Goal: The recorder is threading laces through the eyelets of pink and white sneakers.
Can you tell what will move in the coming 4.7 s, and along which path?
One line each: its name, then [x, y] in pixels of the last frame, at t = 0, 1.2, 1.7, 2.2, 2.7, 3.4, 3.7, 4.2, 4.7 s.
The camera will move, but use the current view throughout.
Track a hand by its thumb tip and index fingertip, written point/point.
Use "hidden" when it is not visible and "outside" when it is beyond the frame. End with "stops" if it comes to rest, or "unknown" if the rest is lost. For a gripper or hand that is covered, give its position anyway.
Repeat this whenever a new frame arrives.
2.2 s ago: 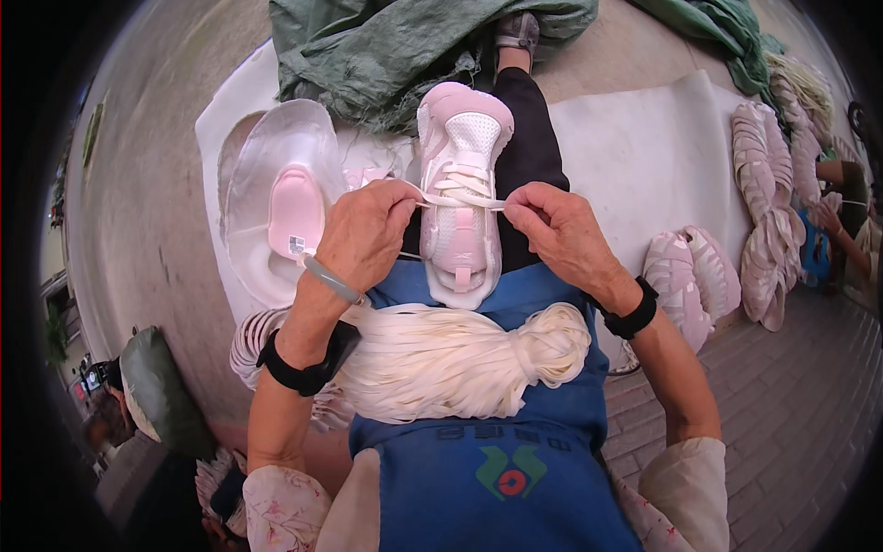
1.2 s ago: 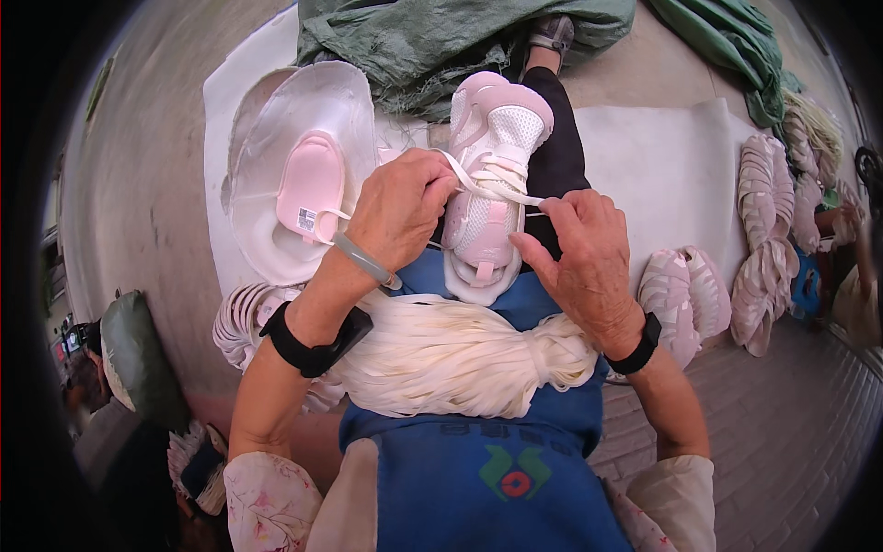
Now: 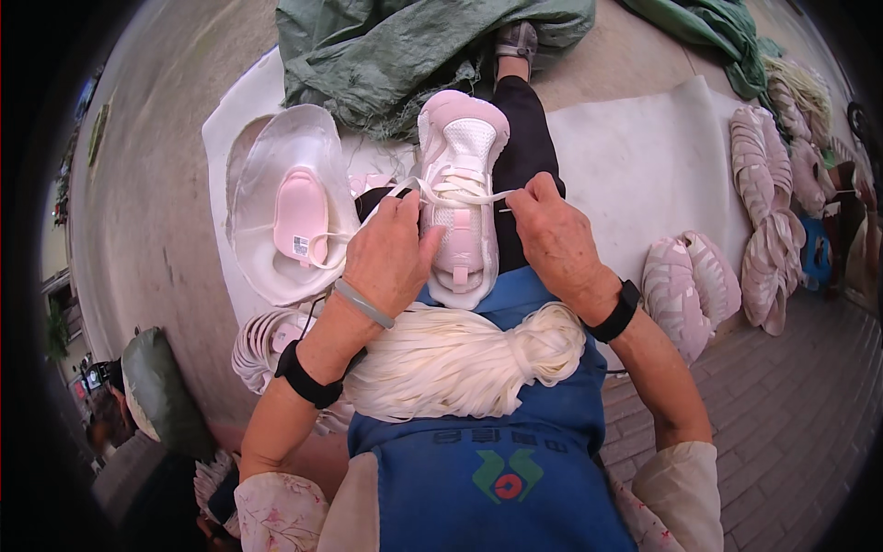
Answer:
left hand: [433, 233]/[417, 194] [419, 223]/[428, 201] [419, 212]/[423, 196] [427, 204]/[433, 196] [465, 244]/[474, 237] [452, 303]/[457, 290] [456, 299]/[461, 286] [471, 331]/[475, 320] [448, 233]/[443, 218]
right hand: [525, 214]/[518, 207] [495, 213]/[499, 212] [479, 207]/[496, 202] [495, 227]/[505, 207] [498, 235]/[495, 212] [484, 317]/[489, 314] [490, 305]/[485, 297] [511, 254]/[509, 253] [496, 229]/[501, 225]

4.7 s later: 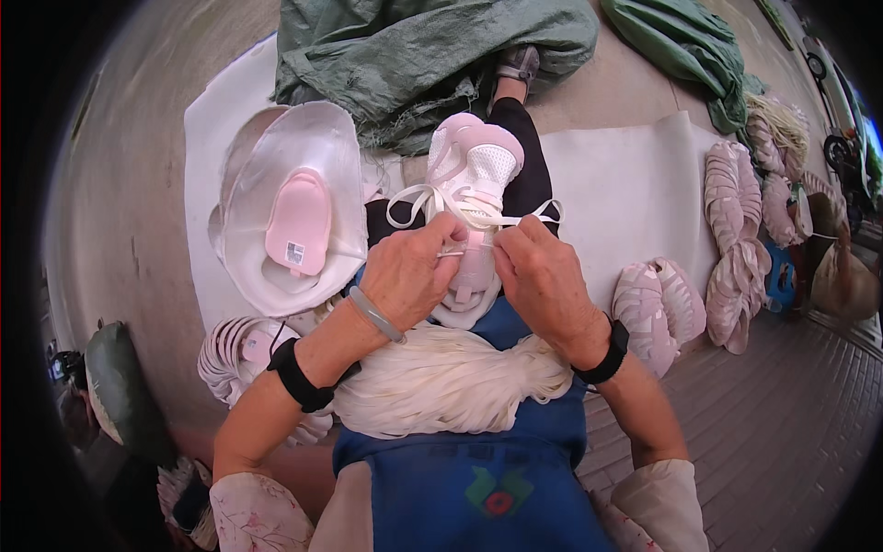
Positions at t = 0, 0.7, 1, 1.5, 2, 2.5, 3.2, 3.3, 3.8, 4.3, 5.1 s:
left hand: [455, 254]/[451, 238] [454, 247]/[458, 228] [447, 243]/[451, 227] [450, 245]/[451, 228] [446, 243]/[455, 224] [438, 263]/[430, 258] [453, 263]/[436, 272] [459, 261]/[443, 272] [411, 324]/[399, 317] [412, 329]/[395, 330] [427, 364]/[419, 365]
right hand: [503, 253]/[508, 250] [500, 248]/[509, 242] [500, 247]/[508, 241] [488, 248]/[493, 246] [483, 258]/[478, 239] [496, 251]/[489, 235] outside/[340, 549] outside [524, 266]/[520, 263] [488, 235]/[503, 229] [471, 266]/[458, 250]

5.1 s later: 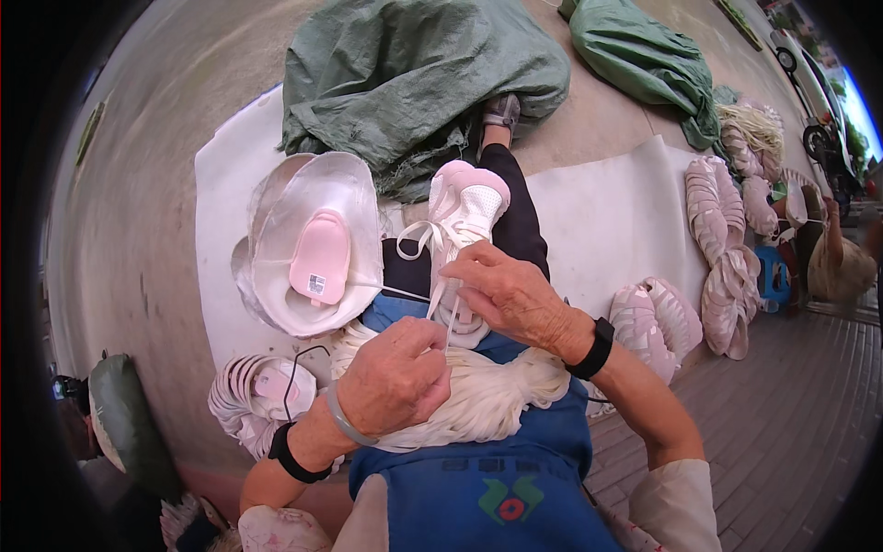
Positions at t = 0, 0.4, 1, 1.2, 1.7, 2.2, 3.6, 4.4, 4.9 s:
pink and white sneaker upper: [465, 248] [462, 258] [458, 259] [472, 267] [466, 258] [466, 257] [464, 251] stops
flat white shoelace: [459, 239] [461, 247] [461, 255] [473, 261] [466, 248] stops
left hand: [437, 370]/[431, 368] [389, 345]/[372, 349] [221, 317]/[240, 347] [158, 327]/[170, 328] [450, 261]/[442, 257] [449, 251]/[433, 250] [439, 268]/[428, 262] [446, 253]/[437, 250] [444, 266]/[438, 255]
right hand: [470, 287]/[458, 274] [507, 298]/[512, 322] [823, 364]/[795, 376] [750, 310]/[729, 318] [480, 270]/[491, 259] [482, 265]/[494, 252] [495, 289]/[502, 259] [494, 300]/[484, 265] [496, 295]/[508, 281]

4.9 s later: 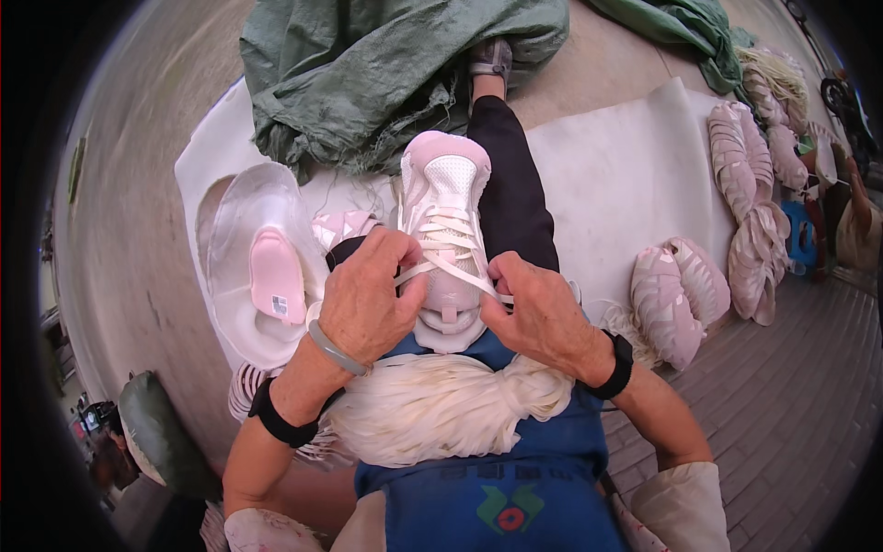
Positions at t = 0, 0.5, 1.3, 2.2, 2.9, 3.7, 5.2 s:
left hand: [420, 273]/[411, 260] [424, 271]/[417, 260] [408, 290]/[436, 264] [386, 313]/[385, 305] [452, 293]/[436, 293] [415, 264]/[418, 256] [404, 275]/[401, 261]
right hand: [489, 299]/[504, 280] [495, 288]/[498, 270] [488, 298]/[494, 270] [480, 260]/[485, 255] [489, 250]/[480, 258] [463, 256]/[457, 250] [482, 250]/[483, 259]

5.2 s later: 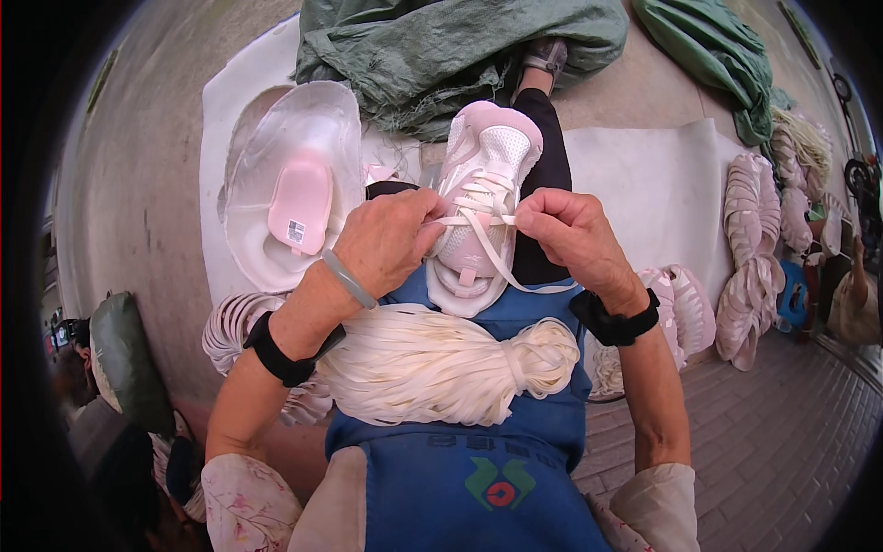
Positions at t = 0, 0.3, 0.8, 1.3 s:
left hand: [436, 226]/[436, 213] [358, 208]/[360, 205] [222, 234]/[220, 213] [457, 282]/[460, 286]
right hand: [522, 216]/[519, 227] [517, 226]/[517, 227] [489, 228]/[491, 212] [507, 256]/[523, 234]

